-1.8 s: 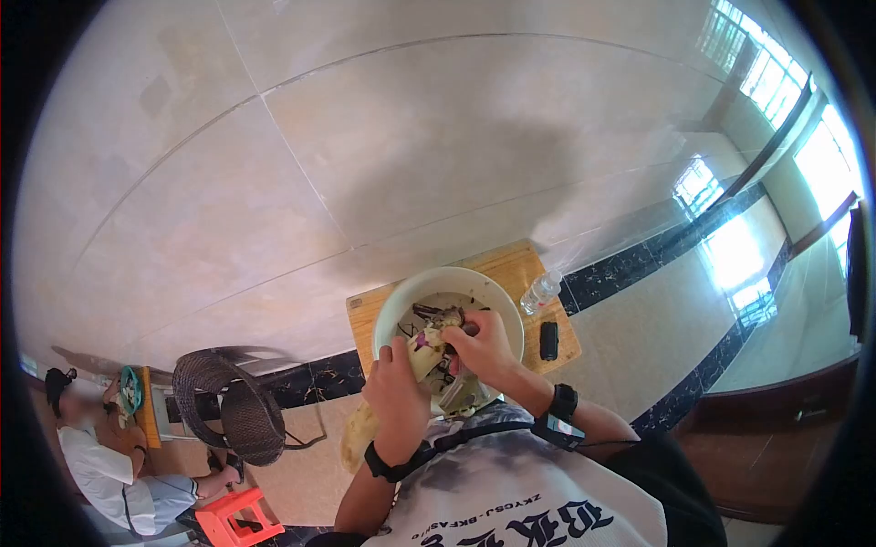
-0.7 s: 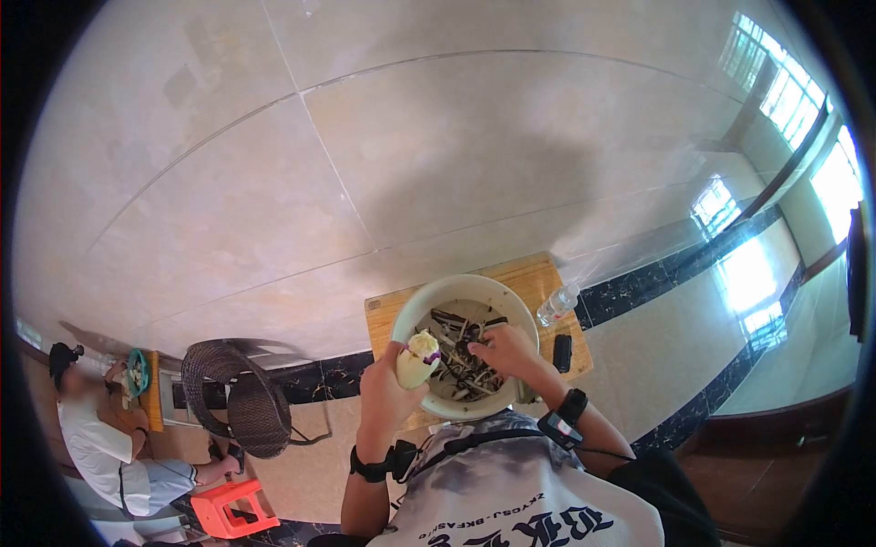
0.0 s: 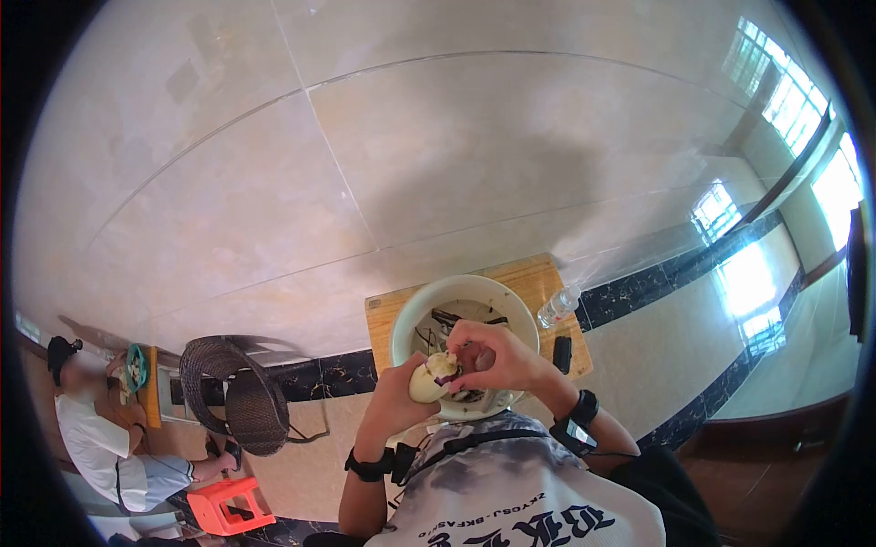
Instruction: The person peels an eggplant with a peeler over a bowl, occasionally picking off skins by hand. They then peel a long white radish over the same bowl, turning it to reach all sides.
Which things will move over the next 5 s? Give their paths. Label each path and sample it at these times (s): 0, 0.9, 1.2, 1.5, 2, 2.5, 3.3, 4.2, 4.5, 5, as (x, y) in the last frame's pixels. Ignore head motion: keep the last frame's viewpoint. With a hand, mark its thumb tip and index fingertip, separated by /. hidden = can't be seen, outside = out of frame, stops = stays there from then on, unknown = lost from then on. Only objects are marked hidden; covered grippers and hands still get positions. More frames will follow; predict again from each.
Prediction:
long pale peeled eggplant: (428, 383) (434, 376) (435, 380) (439, 382) (444, 384) (426, 360) (429, 362) (439, 368) (414, 360) (423, 358)
metal vegetable peeler: (495, 398) (488, 396) (495, 400) (512, 395) (519, 395) (504, 377) (479, 343) (499, 313) (489, 324) (476, 338)
left hand: (445, 404)/(432, 369) (450, 399)/(434, 363) (445, 403)/(433, 368) (445, 406)/(435, 370) (447, 406)/(438, 370) (439, 383)/(425, 348) (441, 381)/(423, 354) (451, 388)/(431, 354) (444, 361)/(427, 340) (450, 359)/(436, 341)
right hand: (451, 388)/(457, 358) (451, 372)/(456, 349) (454, 377)/(458, 355) (459, 381)/(465, 361) (462, 381)/(473, 365) (460, 343)/(473, 337) (498, 277)/(495, 288) (535, 253)/(533, 262) (527, 266)/(525, 276) (510, 280)/(505, 289)

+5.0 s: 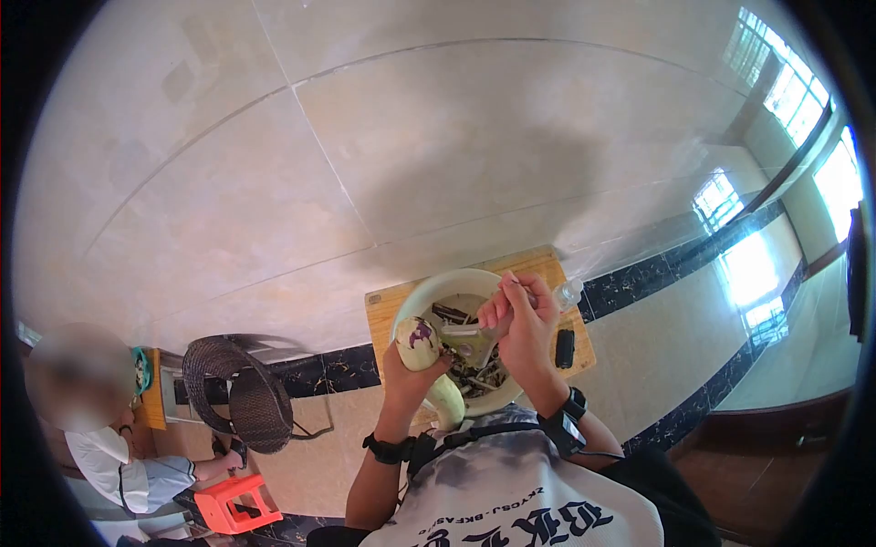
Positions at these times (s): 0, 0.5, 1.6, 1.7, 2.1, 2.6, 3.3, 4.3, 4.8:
long pale peeled eggplant: (422, 358) (414, 359) (422, 357) (422, 357) (421, 356) (416, 356) (417, 362) (414, 357) (443, 366)
metal vegetable peeler: (475, 339) (487, 332) (468, 339) (467, 339) (466, 338) (483, 328) (495, 382) (481, 357) (472, 341)
left hand: (449, 359)/(435, 340) (441, 359)/(428, 339) (447, 354)/(434, 336) (447, 355)/(435, 337) (446, 354)/(435, 337) (440, 354)/(427, 338) (443, 367)/(435, 337) (438, 360)/(421, 337) (457, 374)/(441, 343)
right hand: (510, 278)/(504, 288) (526, 272)/(520, 282) (502, 294)/(498, 298) (502, 294)/(497, 298) (501, 292)/(497, 297) (529, 278)/(522, 284) (456, 339)/(447, 329) (465, 318)/(464, 313) (503, 265)/(500, 267)

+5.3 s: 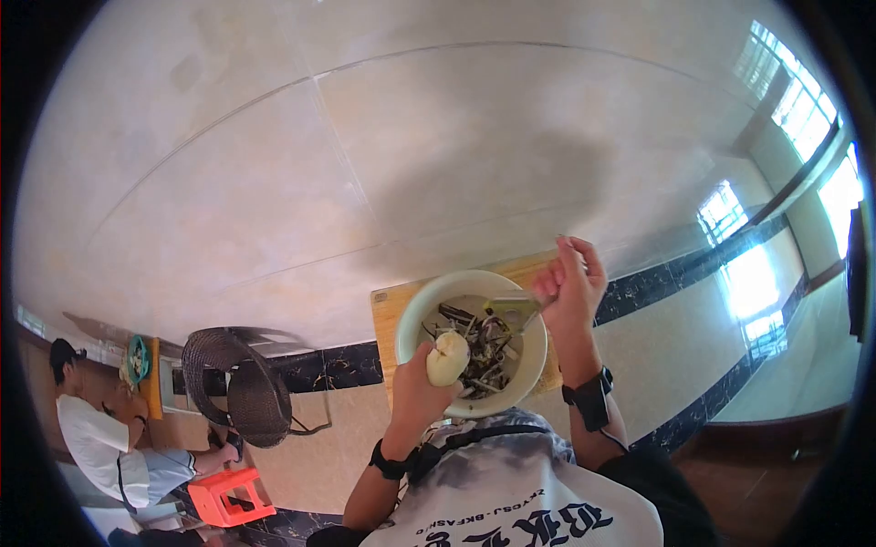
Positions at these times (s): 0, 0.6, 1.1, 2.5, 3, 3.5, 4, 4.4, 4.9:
long pale peeled eggplant: (445, 366) (442, 372) (435, 363) (432, 374) (431, 377) (429, 381) (423, 367) (434, 348) (443, 352)
metal vegetable peeler: (517, 310) (485, 342) (485, 347) (496, 330) (497, 312) (478, 342) (492, 335) (502, 329) (515, 322)
left hand: (458, 382)/(441, 350) (464, 393)/(463, 353) (457, 381)/(452, 343) (450, 400)/(456, 373) (451, 402)/(452, 377) (447, 415)/(453, 370) (449, 394)/(450, 350) (461, 377)/(444, 322) (460, 380)/(450, 336)
right hand: (563, 241)/(563, 243) (518, 261)/(519, 263) (526, 267)/(530, 269) (543, 249)/(546, 252) (543, 237)/(546, 238) (517, 252)/(520, 253) (430, 372)/(417, 306) (432, 350)/(431, 276) (559, 229)/(549, 222)

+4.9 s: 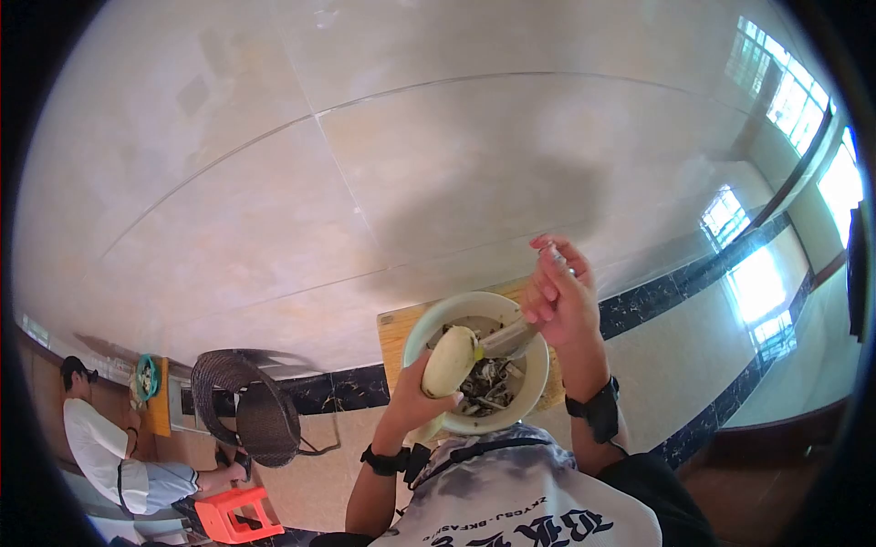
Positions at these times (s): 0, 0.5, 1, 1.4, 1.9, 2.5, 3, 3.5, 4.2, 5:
long pale peeled eggplant: (445, 369) (458, 395) (450, 390) (448, 390) (436, 389) (441, 397) (425, 369) stops
metal vegetable peeler: (508, 338) (523, 310) (505, 328) (490, 358) (512, 330) (490, 339) (478, 356) (478, 362) (472, 360) (485, 358)
left hand: (461, 395)/(451, 354) (465, 423)/(468, 380) (456, 417)/(455, 378) (461, 418)/(458, 377) (450, 425)/(450, 392) (448, 434)/(452, 393) (458, 381)/(441, 357) (456, 382)/(439, 356) (446, 371)/(424, 347) (450, 380)/(439, 362)
right hand: (546, 249)/(537, 243) (565, 236)/(564, 235) (533, 251)/(534, 250) (520, 271)/(517, 266) (547, 254)/(548, 243) (523, 266)/(523, 257) (516, 281)/(514, 277) (519, 287)/(515, 286) (503, 308)/(504, 303) (530, 291)/(529, 291)

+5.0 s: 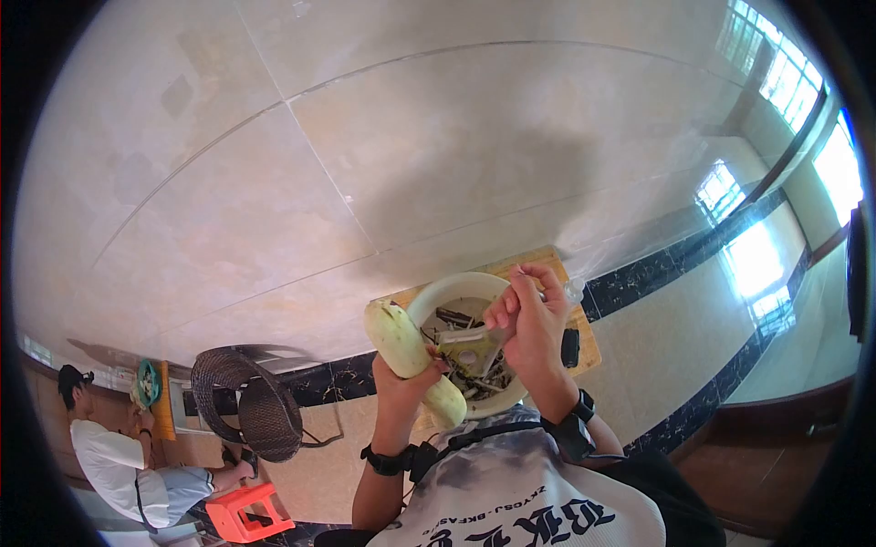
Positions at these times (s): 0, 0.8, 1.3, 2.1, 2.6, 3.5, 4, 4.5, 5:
metal vegetable peeler: (474, 342) (459, 353) (474, 342) (477, 352) (474, 353) (469, 354) (458, 354) (461, 352) (462, 343)
right hand: (518, 269)/(517, 269) (491, 298)/(494, 295) (521, 274)/(519, 275) (519, 275)/(521, 277) (518, 279)/(518, 282) (509, 289)/(510, 291) (502, 301)/(502, 299) (505, 290)/(505, 289) (501, 295)/(505, 291)

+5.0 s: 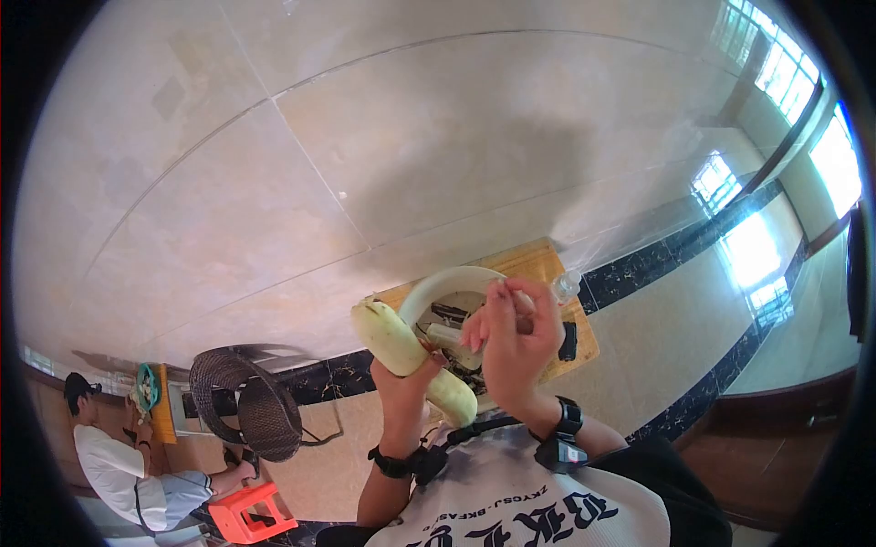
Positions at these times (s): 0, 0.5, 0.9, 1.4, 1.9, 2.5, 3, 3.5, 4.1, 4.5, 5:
long pale peeled eggplant: (405, 356) (394, 361) (390, 361) (390, 363) (391, 360) (390, 362) (382, 358) (386, 356) (401, 362) stops
metal vegetable peeler: (454, 341) (462, 345) (468, 342) (466, 346) (464, 344) (463, 347) (485, 342) hidden hidden hidden hidden
left hand: (440, 361)/(421, 342) (434, 369)/(411, 345) (435, 376)/(409, 346) (435, 378)/(407, 345) (433, 372)/(407, 342) (431, 377)/(406, 345) (416, 369)/(399, 345) (419, 366)/(413, 345) (433, 380)/(419, 347) stops
right hand: (494, 291)/(498, 286) (520, 263)/(521, 262) (526, 256)/(528, 255) (521, 258)/(523, 258) (520, 257)/(523, 258) (514, 259)/(519, 260) (492, 284)/(494, 276) (441, 341)/(438, 332) (461, 314)/(456, 306) (463, 322)/(461, 313) (473, 328)/(475, 321)

